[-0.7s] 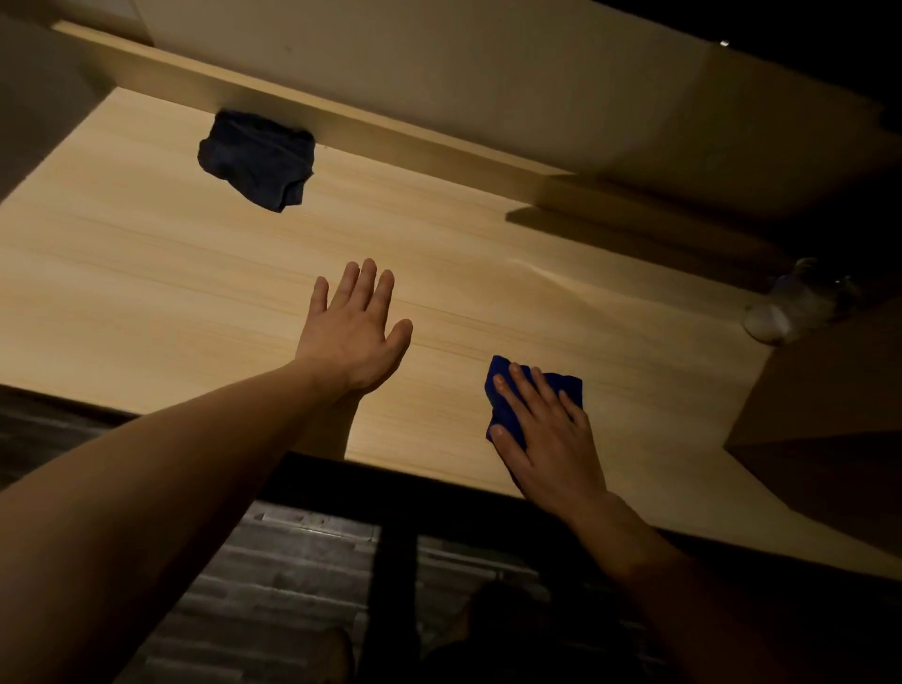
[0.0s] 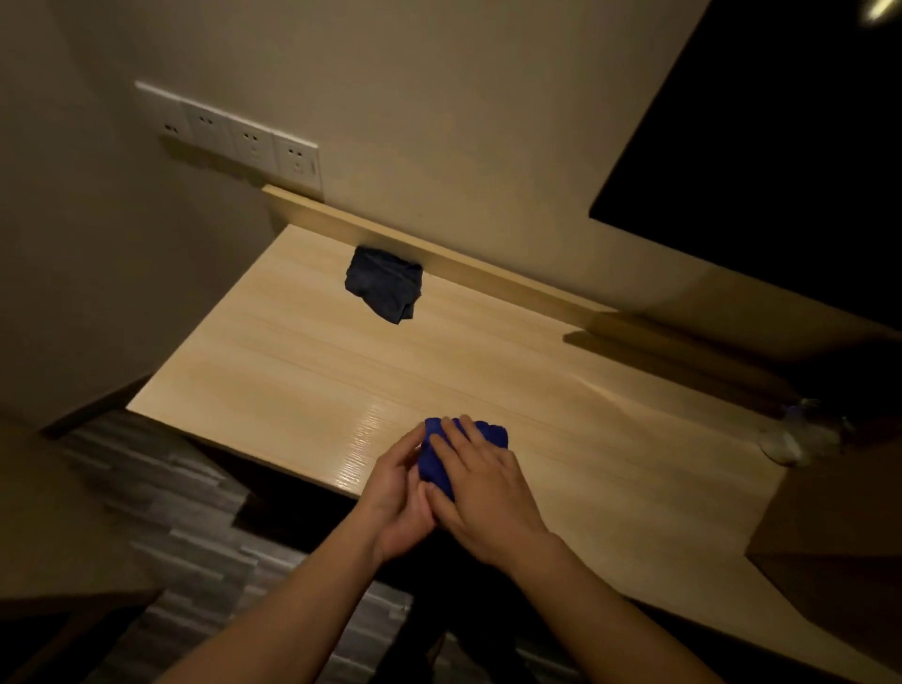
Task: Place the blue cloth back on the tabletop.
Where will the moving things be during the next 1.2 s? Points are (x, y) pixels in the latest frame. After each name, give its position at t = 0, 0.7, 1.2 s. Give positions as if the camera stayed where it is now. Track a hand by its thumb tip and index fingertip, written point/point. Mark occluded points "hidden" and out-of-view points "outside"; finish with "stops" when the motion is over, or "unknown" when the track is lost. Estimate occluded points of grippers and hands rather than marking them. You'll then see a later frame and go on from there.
bright blue cloth: (461, 451) (323, 322) (305, 242)
left hand: (435, 430)/(471, 443) (302, 296)/(315, 303) (286, 228)/(280, 209)
right hand: (425, 478)/(434, 425) (342, 312)/(339, 306) (321, 233)/(340, 242)

